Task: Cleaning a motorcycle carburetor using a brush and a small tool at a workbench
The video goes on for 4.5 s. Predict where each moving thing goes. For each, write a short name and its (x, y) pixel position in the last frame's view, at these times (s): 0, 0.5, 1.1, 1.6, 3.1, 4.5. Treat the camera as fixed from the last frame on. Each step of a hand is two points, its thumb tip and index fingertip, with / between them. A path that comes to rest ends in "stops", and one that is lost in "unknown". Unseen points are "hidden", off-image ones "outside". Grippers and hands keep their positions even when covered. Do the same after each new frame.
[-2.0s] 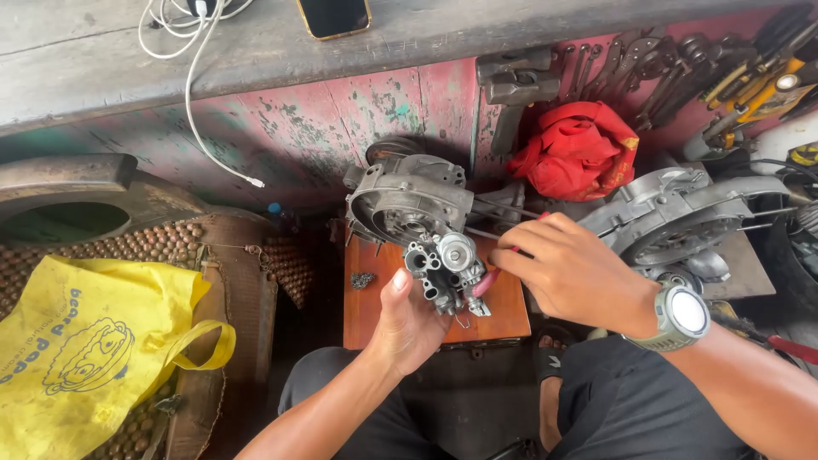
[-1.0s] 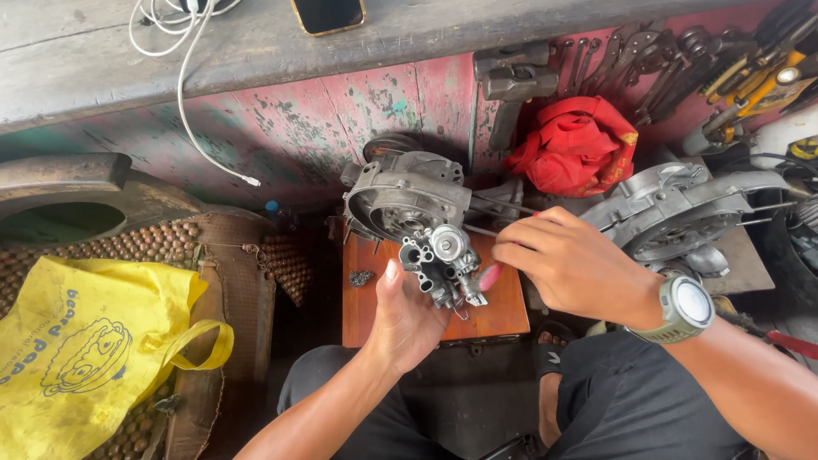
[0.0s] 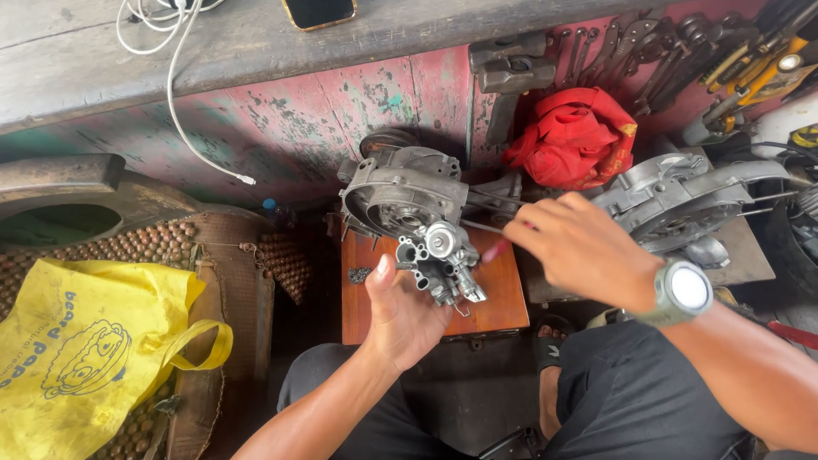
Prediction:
red toothbrush: (506, 239) (507, 232) (520, 224) (513, 229) (503, 242) (517, 229)
right hand: (538, 243)/(516, 238) (526, 226)/(505, 229) (530, 232)/(507, 236) (535, 224)/(513, 230) (523, 230)/(497, 232) (533, 235)/(505, 238)

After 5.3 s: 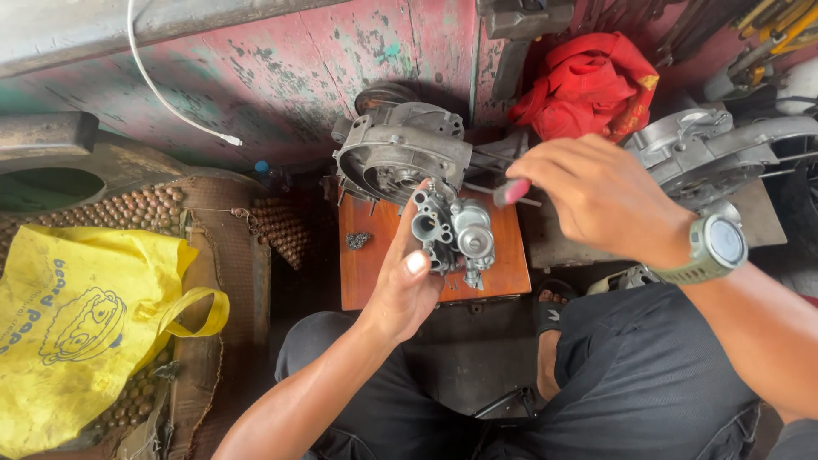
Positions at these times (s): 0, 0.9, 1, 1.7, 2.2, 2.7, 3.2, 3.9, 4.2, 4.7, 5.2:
red toothbrush: (527, 185) (524, 179) (519, 195) (523, 192) (567, 165) (546, 195) (544, 203) (539, 189) (545, 185) (557, 175) (564, 173)
left hand: (425, 255)/(435, 180) (458, 276)/(431, 179) (464, 285)/(436, 182) (475, 273)/(440, 183) (478, 272)/(443, 187) (501, 294)/(422, 181) (501, 291)/(415, 186) (508, 305)/(425, 186) (510, 308)/(425, 188) (508, 312)/(431, 190) (508, 314)/(433, 189)
right hand: (549, 179)/(515, 184) (563, 177)/(513, 168) (562, 179)/(509, 178) (558, 188)/(483, 185) (546, 164)/(524, 166) (524, 200)/(502, 203) (531, 213)/(505, 207) (520, 194)/(497, 205) (528, 188)/(501, 195) (528, 182)/(507, 190) (547, 173)/(511, 188)

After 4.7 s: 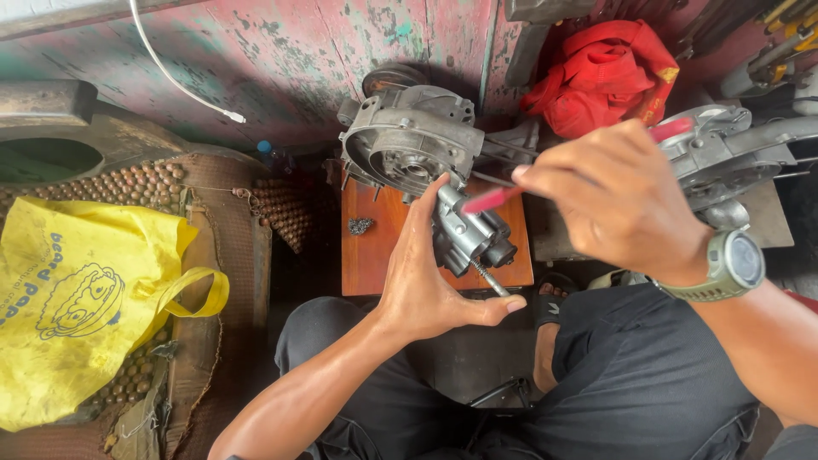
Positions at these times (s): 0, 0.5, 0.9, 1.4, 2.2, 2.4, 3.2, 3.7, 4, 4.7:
silver metal carburetor: (470, 231) (472, 233) (471, 233) (472, 235) (477, 239) (476, 239) (476, 239) (479, 245) stops
red toothbrush: (576, 166) (584, 164) (583, 163) (578, 167) (590, 165) (597, 156) (584, 171) (592, 171) (587, 174) (598, 163)
right hand: (546, 172)/(523, 179) (567, 163)/(528, 178) (568, 162)/(526, 172) (569, 174)/(522, 178) (578, 165)/(532, 173) (572, 151)/(540, 160) (579, 179)/(528, 178) (570, 178)/(532, 179) (568, 178)/(528, 185) (567, 173)/(527, 171)

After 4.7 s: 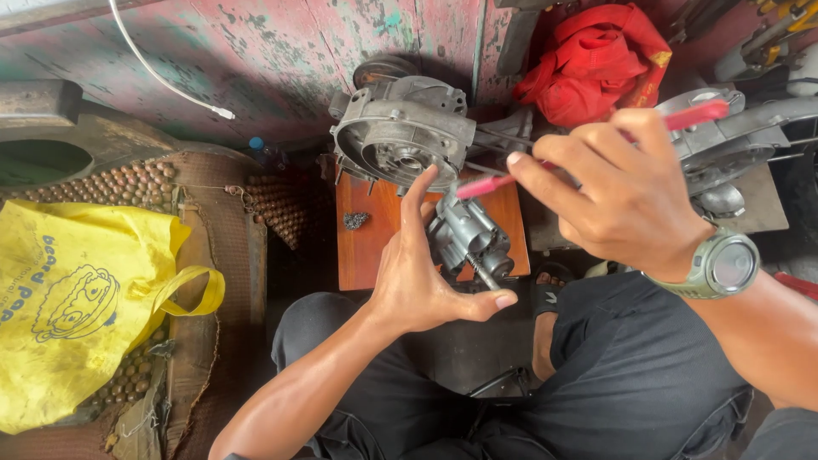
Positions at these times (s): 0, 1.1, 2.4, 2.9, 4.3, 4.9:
red toothbrush: (589, 151) (591, 164) (574, 169) (569, 175) (559, 174) (549, 187)
left hand: (510, 298)/(434, 166) (511, 292)/(430, 168) (511, 292)/(429, 168) (510, 297)/(425, 168) (512, 296)/(410, 166) (513, 298)/(410, 169)
right hand: (559, 161)/(518, 160) (532, 168)/(516, 165) (529, 177)/(509, 177) (521, 187)/(505, 185) (530, 168)/(519, 166) (527, 180)/(522, 182)

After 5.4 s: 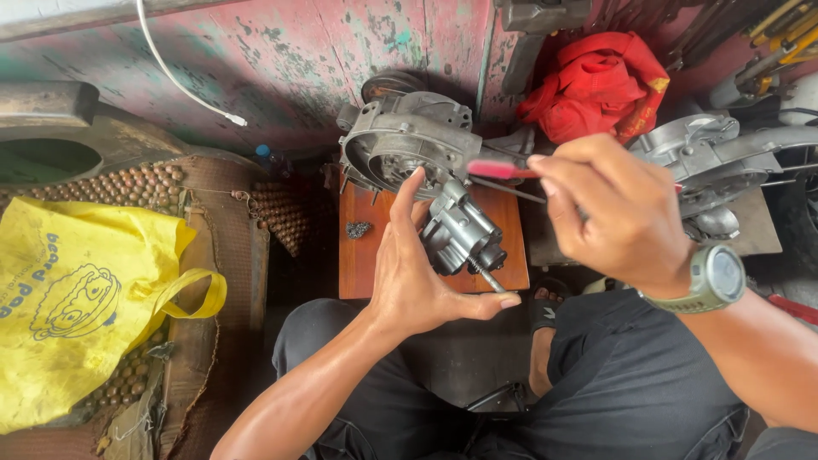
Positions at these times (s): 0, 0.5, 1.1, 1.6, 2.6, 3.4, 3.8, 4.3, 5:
silver metal carburetor: (460, 230) (436, 209) (422, 200) (429, 200) (433, 202) (436, 200) (436, 201) (436, 202) (440, 207)
red toothbrush: (562, 178) (554, 171) (540, 208) (505, 210) (492, 211) (498, 215) (509, 211) (499, 213) (495, 213)
left hand: (511, 303)/(416, 173) (399, 196)/(413, 164) (366, 185)/(438, 188) (373, 191)/(421, 195) (375, 199)/(427, 175) (379, 199)/(438, 182) (383, 201)/(419, 170) (393, 211)/(415, 172) (401, 212)/(409, 174)
right hand: (547, 172)/(541, 165) (553, 167)/(540, 156) (528, 203)/(521, 194) (507, 209)/(501, 204) (503, 216)/(505, 217) (516, 217)/(513, 221) (533, 213)/(529, 220) (514, 212)/(518, 221) (522, 214)/(514, 218)

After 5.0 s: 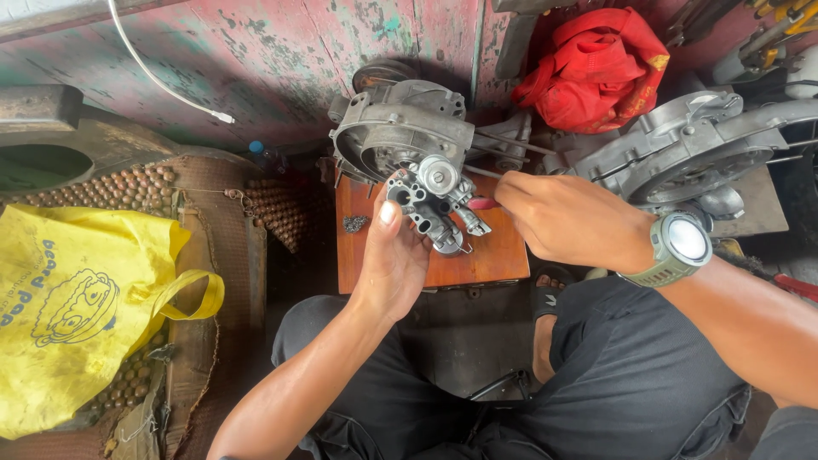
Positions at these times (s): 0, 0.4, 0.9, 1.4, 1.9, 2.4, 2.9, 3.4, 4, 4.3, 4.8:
silver metal carburetor: (433, 201) (435, 201) (437, 203) (432, 202) (434, 203) (431, 200) (419, 188) (417, 187) (418, 191) (422, 195) (450, 201)
red toothbrush: (491, 204) (490, 211) (494, 214) (494, 215) (496, 214) (505, 206) (520, 179) (524, 182) (514, 168) (514, 166) (533, 160)
left hand: (391, 208)/(401, 167) (393, 211)/(403, 168) (414, 224)/(401, 168) (398, 221)/(396, 168) (395, 222)/(400, 169) (390, 216)/(398, 166) (378, 212)/(407, 177) (372, 212)/(392, 172) (435, 246)/(375, 175) (452, 262)/(374, 180) (450, 262)/(423, 171)
right hand: (518, 205)/(510, 208) (511, 215)/(510, 218) (523, 215)/(509, 220) (518, 219)/(514, 225) (516, 216)/(510, 220) (535, 212)/(525, 219) (501, 191)/(498, 186) (469, 206)/(481, 182) (473, 195)/(478, 176) (472, 199)/(478, 177) (501, 183)/(504, 165)

